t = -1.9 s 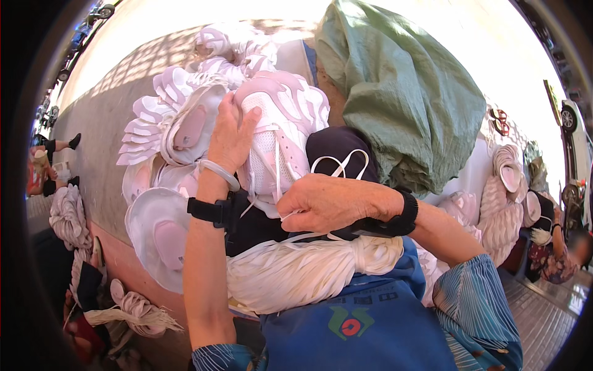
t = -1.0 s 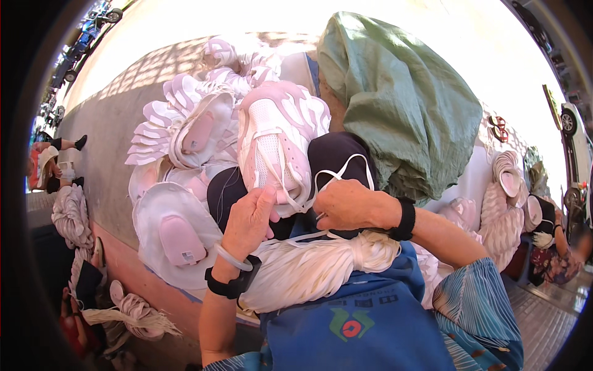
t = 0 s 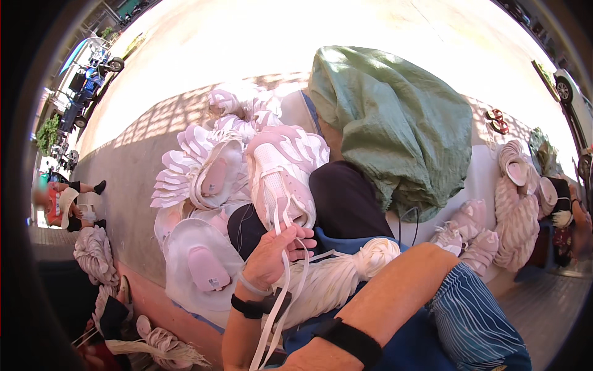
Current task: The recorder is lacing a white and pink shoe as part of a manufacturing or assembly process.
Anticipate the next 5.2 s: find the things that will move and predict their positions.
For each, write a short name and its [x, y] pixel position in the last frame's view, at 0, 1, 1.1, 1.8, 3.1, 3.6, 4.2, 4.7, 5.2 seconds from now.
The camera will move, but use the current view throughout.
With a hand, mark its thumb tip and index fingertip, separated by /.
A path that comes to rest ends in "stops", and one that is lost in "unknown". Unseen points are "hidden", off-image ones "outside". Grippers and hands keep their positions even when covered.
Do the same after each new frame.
white and pink shoe upper: [284, 176] [286, 187] [286, 187] [286, 187] [266, 183] [273, 175] [273, 170] [272, 179] [278, 181]
white flat shoelace: [287, 269] outside outside hidden [418, 134] [352, 255] [282, 217] [298, 219] [305, 222]
left hand: [289, 223]/[304, 232] [148, 135]/[155, 109] [155, 125]/[162, 98] unknown

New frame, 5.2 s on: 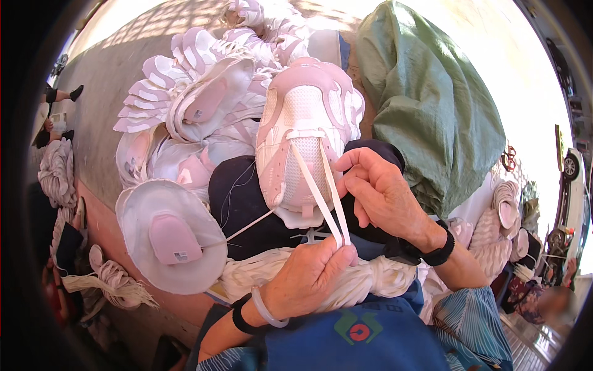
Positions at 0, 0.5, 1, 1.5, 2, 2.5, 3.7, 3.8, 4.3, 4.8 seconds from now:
white flat shoelace: [335, 218] [327, 215] [308, 150] [302, 146] [304, 154] [303, 143] stops
left hand: [352, 250]/[347, 255] [358, 245]/[360, 268] [178, 235]/[200, 264] [68, 301]/[64, 289] [96, 255]/[94, 225] [274, 162]/[265, 158] [257, 164]/[260, 159] [260, 163]/[261, 156] [265, 149]/[266, 145] [267, 144]/[267, 131]
right hand: [346, 180]/[335, 186] [307, 185]/[294, 180] [387, 151]/[381, 169] [410, 148]/[406, 155] [407, 142]/[404, 140] [359, 214]/[362, 207] [346, 147]/[342, 146] [343, 148]/[341, 145] [337, 143]/[337, 141] [333, 141]/[338, 141]

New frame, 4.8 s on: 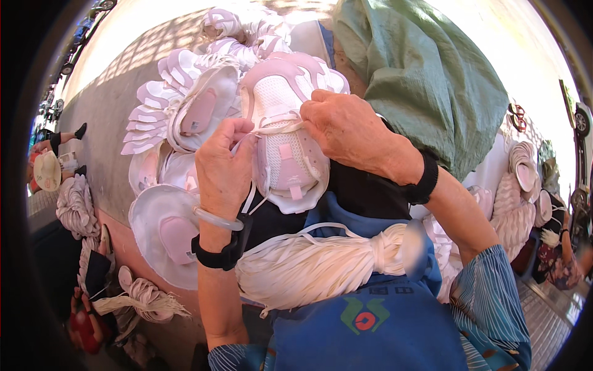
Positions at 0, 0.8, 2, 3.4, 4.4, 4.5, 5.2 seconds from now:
white and pink shoe upper: [289, 128] [288, 128] [294, 115] [291, 110] [292, 114] [290, 117] [285, 121]
white flat shoelace: [279, 128] [279, 126] [294, 116] [262, 152] [300, 154] [298, 153] [272, 153]
left hand: [251, 137]/[249, 126] [266, 154]/[252, 130] [285, 133]/[284, 122] [314, 130]/[307, 126] [321, 228]/[318, 229] [315, 224]/[313, 225] [289, 187]/[290, 184]
right hand: [309, 122]/[315, 121] [305, 148]/[317, 119] [326, 130]/[326, 123] [324, 135]/[325, 127] [327, 130]/[331, 119] [326, 133]/[327, 121] [303, 197]/[292, 187]

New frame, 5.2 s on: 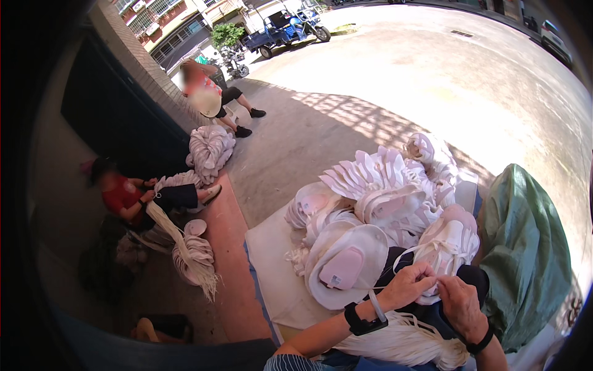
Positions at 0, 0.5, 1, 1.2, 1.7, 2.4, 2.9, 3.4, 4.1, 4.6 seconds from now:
white flat shoelace: [439, 260] [441, 257] [445, 260] [441, 253] [445, 262] [450, 266] [491, 291] [497, 298] [438, 255] [442, 253]
left hand: [432, 282]/[433, 280] [433, 281]/[440, 275] [437, 279]/[438, 269] [438, 278]/[437, 268] [435, 259]/[433, 250] [443, 233]/[431, 213] [440, 235]/[430, 221] [434, 230]/[427, 220] [429, 240]/[430, 246] [433, 245]/[428, 250]
right hand: [439, 289]/[440, 280] [447, 283]/[447, 282] [449, 283]/[448, 275] [445, 282]/[444, 273] [452, 279]/[447, 278] [455, 287]/[446, 284] [517, 352]/[514, 350] unknown

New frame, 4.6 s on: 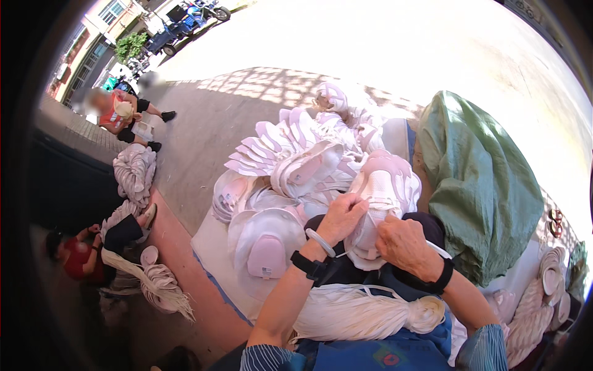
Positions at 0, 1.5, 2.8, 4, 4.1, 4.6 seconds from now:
white flat shoelace: [380, 210] [380, 220] [385, 219] [375, 223] [373, 227] [379, 234]
left hand: [367, 203]/[364, 209] [368, 208]/[365, 205] [371, 199]/[366, 197] [363, 230]/[358, 217] [360, 242]/[356, 237] [378, 252]/[382, 263]
right hand: [381, 239]/[387, 237] [386, 257]/[388, 252] [392, 223]/[385, 205] [389, 237]/[397, 208] [387, 236]/[395, 209] [396, 243]/[402, 219]

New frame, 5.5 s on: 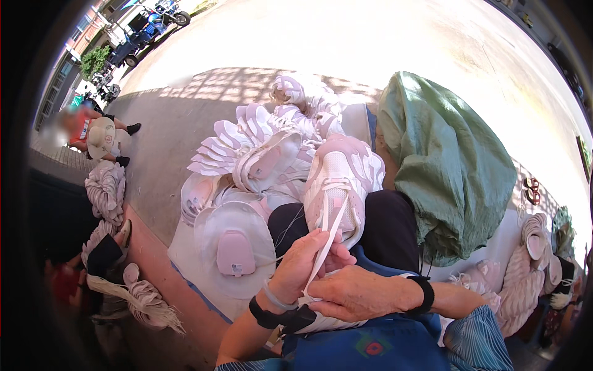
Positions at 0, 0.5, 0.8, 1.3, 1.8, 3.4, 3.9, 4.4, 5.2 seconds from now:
white flat shoelace: [326, 239] [308, 239] [322, 244] [344, 250] [354, 253] [489, 167] [448, 35] outside [308, 46]
left hand: [324, 233]/[341, 240] [305, 217]/[319, 228] [281, 209]/[292, 216] [299, 211]/[306, 225] [302, 212]/[321, 215] [352, 182]/[372, 189] [379, 127]/[373, 102] [410, 1]/[431, 38] unknown
right hand: [316, 311]/[324, 300] [327, 299]/[326, 291] [371, 234]/[367, 238] [408, 213]/[401, 214] [466, 178]/[448, 186] unknown

